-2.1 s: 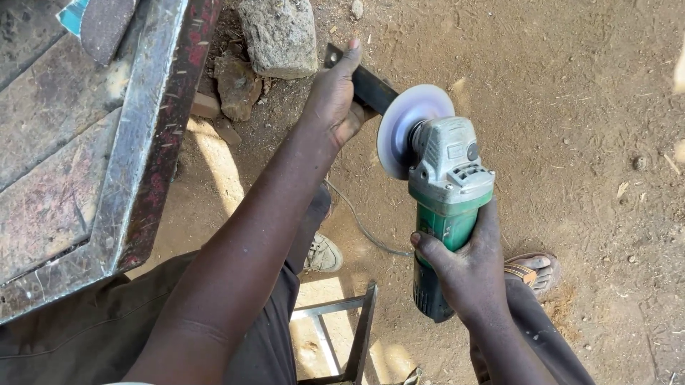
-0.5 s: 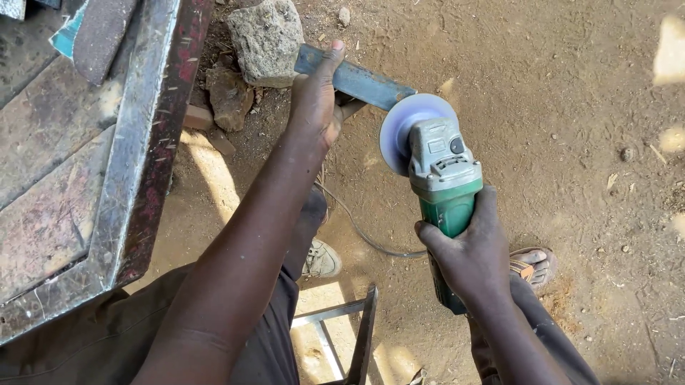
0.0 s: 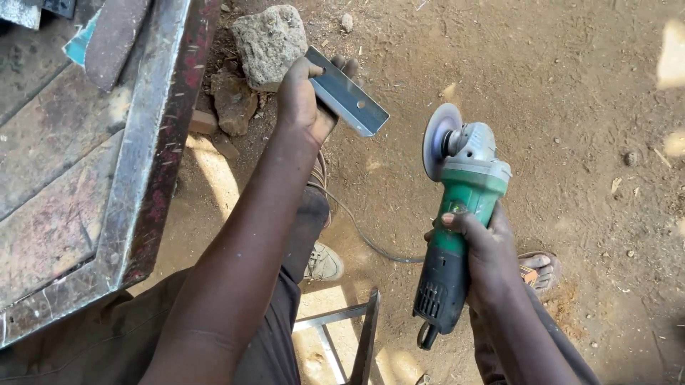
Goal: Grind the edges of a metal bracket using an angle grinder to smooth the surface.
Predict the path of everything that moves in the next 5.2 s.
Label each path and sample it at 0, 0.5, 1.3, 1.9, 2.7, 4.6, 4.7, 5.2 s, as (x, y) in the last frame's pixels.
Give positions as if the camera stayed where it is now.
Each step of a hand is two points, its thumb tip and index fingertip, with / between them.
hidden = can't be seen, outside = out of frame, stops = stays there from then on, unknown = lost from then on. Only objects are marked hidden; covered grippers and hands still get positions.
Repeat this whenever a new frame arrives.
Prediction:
green angle grinder: (462, 214) (444, 208) (437, 221) (462, 219) (650, 280) (484, 217) (498, 233) (525, 297)
left hand: (321, 71)/(322, 55) (305, 60)/(329, 66) (293, 49)/(320, 50) (292, 51)/(319, 55) outside/(229, 4) (493, 285)/(478, 256) (493, 303)/(485, 274) outside/(471, 301)
right hand: (449, 220)/(463, 200) (422, 230)/(460, 211) (422, 233)/(434, 202) (449, 221)/(459, 198) (642, 269)/(641, 262) outside outside (487, 285)/(460, 262)

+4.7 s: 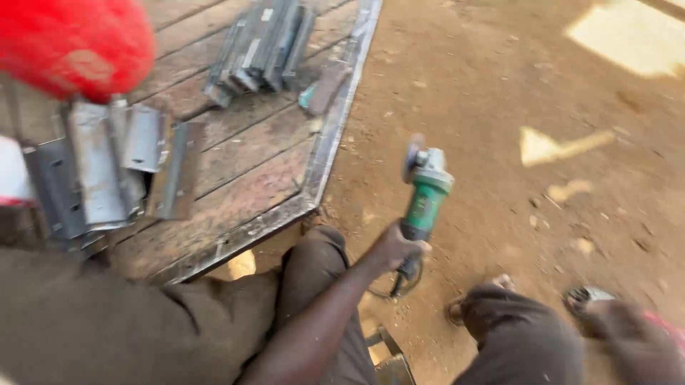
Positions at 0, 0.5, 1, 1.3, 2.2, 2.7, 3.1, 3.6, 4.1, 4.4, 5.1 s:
green angle grinder: (424, 209) (441, 231) (461, 192) (482, 187) (461, 202) (438, 210) (440, 207) (438, 210) (439, 211) (448, 208) (451, 203)
shiny steel angle bracket: (299, 45) (299, 45) (271, 10) (284, 18) (387, 178) (386, 185) (388, 184) (391, 184) (391, 185) (397, 174) (391, 162)
left hand: (429, 248)/(423, 237) (426, 280)/(416, 241) (268, 25)/(259, 13) (262, 17)/(262, 23) (375, 162)/(381, 170) (373, 171)/(378, 179) (374, 168)/(379, 174) (378, 167)/(386, 174) (383, 166)/(388, 172) (388, 159)/(391, 167) (384, 151)/(384, 163)
right hand: (564, 318)/(566, 313) (423, 236)/(408, 234) (460, 186)/(442, 193) (475, 185)/(465, 186) (456, 198)/(455, 199) (423, 209)/(443, 209) (422, 206)/(443, 208) (420, 210)/(442, 211) (420, 209)/(441, 212) (429, 202)/(444, 208) (435, 203)/(445, 204)

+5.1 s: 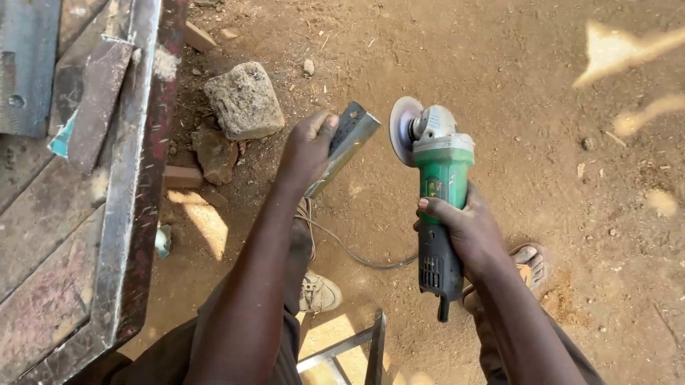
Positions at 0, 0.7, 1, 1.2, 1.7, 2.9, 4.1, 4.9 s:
green angle grinder: (440, 196) (426, 207) (417, 208) (419, 211) (427, 192) (418, 190) (405, 207) (400, 204)
shiny steel angle bracket: (339, 148) (325, 146) (317, 146) (310, 146) (332, 149) (330, 150) (281, 125) (300, 136)
left hand: (337, 124)/(345, 138) (327, 117)/(328, 140) (317, 118)/(316, 143) (305, 111)/(317, 127) (331, 148)/(336, 131) (331, 145)/(340, 131) (255, 95)/(263, 99) (272, 108)/(289, 117)
right hand: (412, 203)/(434, 192) (403, 219)/(418, 195) (391, 230)/(409, 200) (399, 224)/(419, 205) (406, 218)/(442, 190) (397, 211)/(435, 186) (386, 223)/(414, 202) (383, 226)/(414, 199)

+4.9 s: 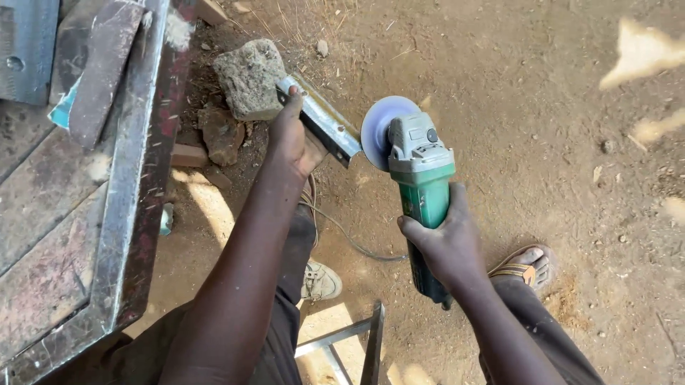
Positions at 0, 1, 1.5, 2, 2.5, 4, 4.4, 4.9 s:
green angle grinder: (423, 198) (427, 192) (435, 192) (433, 194) (420, 197) (407, 202) (444, 201) (426, 218)
shiny steel angle bracket: (319, 120) (322, 129) (322, 121) (326, 123) (323, 118) (315, 120) (325, 109) (304, 107)
left hand: (292, 88)/(308, 99) (296, 102)/(318, 111) (288, 94)/(313, 103) (293, 87)/(313, 96) (293, 93)/(307, 105) (300, 88)/(303, 102) (309, 83)/(312, 85) (276, 74)/(267, 91)
right hand: (404, 221)/(438, 194) (407, 219)/(441, 182) (409, 216)/(447, 189) (409, 216)/(445, 193) (399, 222)/(435, 193) (402, 239)/(432, 197) (418, 220)/(453, 198) (421, 225)/(410, 222)

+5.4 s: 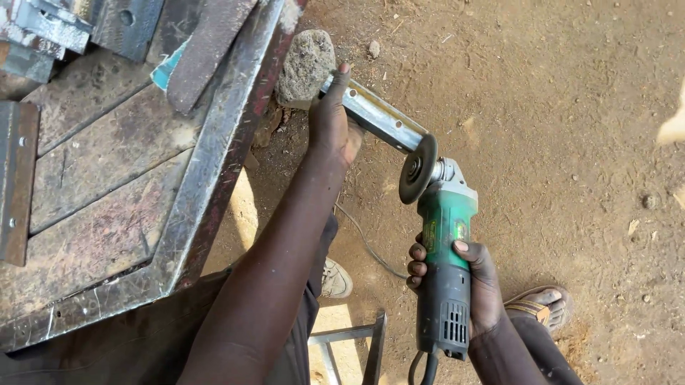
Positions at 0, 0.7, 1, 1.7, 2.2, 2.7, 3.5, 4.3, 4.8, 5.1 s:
green angle grinder: (445, 244) (444, 243) (439, 245) (429, 247) (441, 247) (442, 248) (435, 250) (432, 251) stops
shiny steel angle bracket: (375, 114) (370, 121) (368, 122) (359, 115) (364, 115) (355, 109) (359, 121) (357, 131) (355, 128) (353, 126)
left hand: (348, 68)/(343, 86) (356, 72)/(322, 89) (353, 72)/(314, 95) (337, 66)/(319, 85) (321, 55)/(330, 53) (302, 72)/(327, 65) (307, 90)/(321, 88) (314, 93)/(330, 92) (313, 97)/(324, 95) (310, 97)/(322, 93)
right hand: (458, 247)/(422, 241) (450, 245)/(423, 239) (442, 246)/(421, 242) (420, 257)/(423, 240) (433, 247)/(433, 241) (441, 253)/(421, 247) (422, 264)/(427, 243) (415, 266)/(430, 234) (414, 270)/(428, 240) (413, 272)/(426, 239)

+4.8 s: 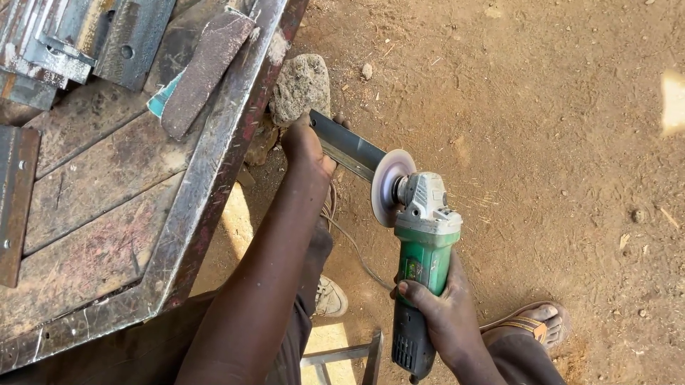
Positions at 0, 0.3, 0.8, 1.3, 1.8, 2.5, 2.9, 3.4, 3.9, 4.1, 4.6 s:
green angle grinder: (422, 269) (420, 270) (434, 256) (436, 241) (441, 255) (424, 268) (427, 267) (435, 261) (519, 236) (525, 232) (487, 229)
shiny steel angle bracket: (347, 149) (344, 147) (337, 138) (346, 142) (339, 133) (344, 145) (340, 144) (343, 142) (390, 168) (406, 184) (418, 174)
left hand: (306, 120)/(317, 119) (303, 121)/(315, 117) (290, 115)/(305, 112) (299, 104)/(314, 105) (288, 87)/(297, 106) (295, 94)/(306, 113) (291, 93)/(299, 117) (295, 88)/(307, 104) (364, 110)/(414, 151) (405, 142)/(404, 181) (409, 155)/(412, 170)
right hand: (404, 285)/(417, 256) (402, 287)/(416, 255) (413, 276)/(430, 246) (416, 266)/(451, 245) (438, 270)/(420, 255) (427, 277)/(403, 268) (424, 277)/(410, 268) (422, 275)/(431, 247) (498, 236)/(516, 233) (504, 234)/(524, 231) (459, 243)/(502, 229)

